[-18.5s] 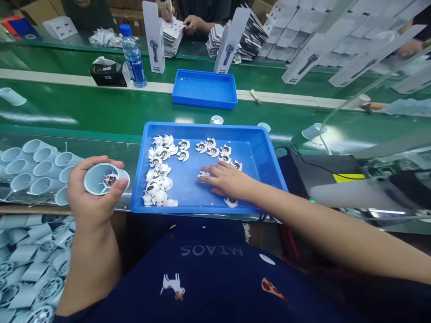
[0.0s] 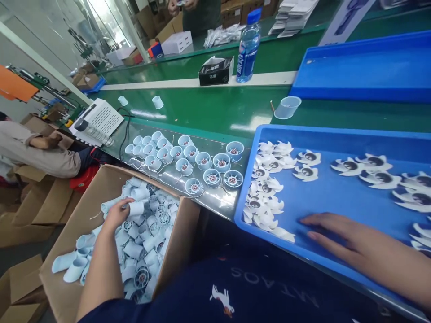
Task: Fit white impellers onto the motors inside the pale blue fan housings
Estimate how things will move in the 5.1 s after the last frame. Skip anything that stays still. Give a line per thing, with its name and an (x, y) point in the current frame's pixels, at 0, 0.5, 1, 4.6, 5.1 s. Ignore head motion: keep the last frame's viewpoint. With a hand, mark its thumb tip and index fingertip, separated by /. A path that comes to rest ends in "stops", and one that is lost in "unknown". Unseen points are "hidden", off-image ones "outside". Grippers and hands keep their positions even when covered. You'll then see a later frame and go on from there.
left hand: (132, 207)/(135, 203) (162, 203)/(160, 200) (132, 201)/(127, 190) (164, 236)/(165, 230) (163, 227)/(164, 223)

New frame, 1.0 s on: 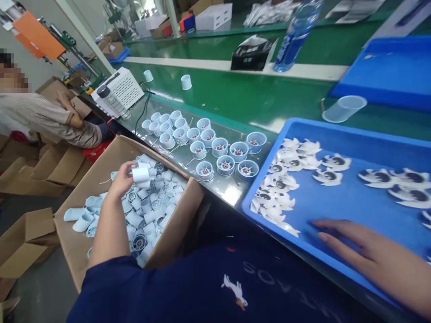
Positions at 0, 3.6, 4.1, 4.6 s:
left hand: (143, 173)/(139, 162) (165, 212)/(168, 206) (166, 204)/(167, 200) (168, 194)/(169, 188)

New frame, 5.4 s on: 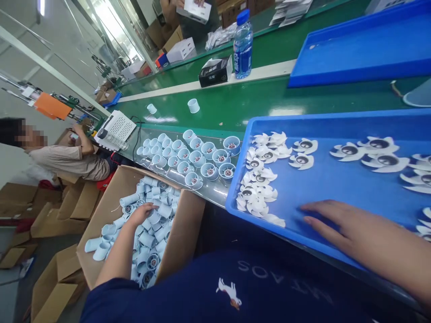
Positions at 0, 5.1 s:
right hand: (305, 216)/(299, 211) (317, 223)/(314, 219)

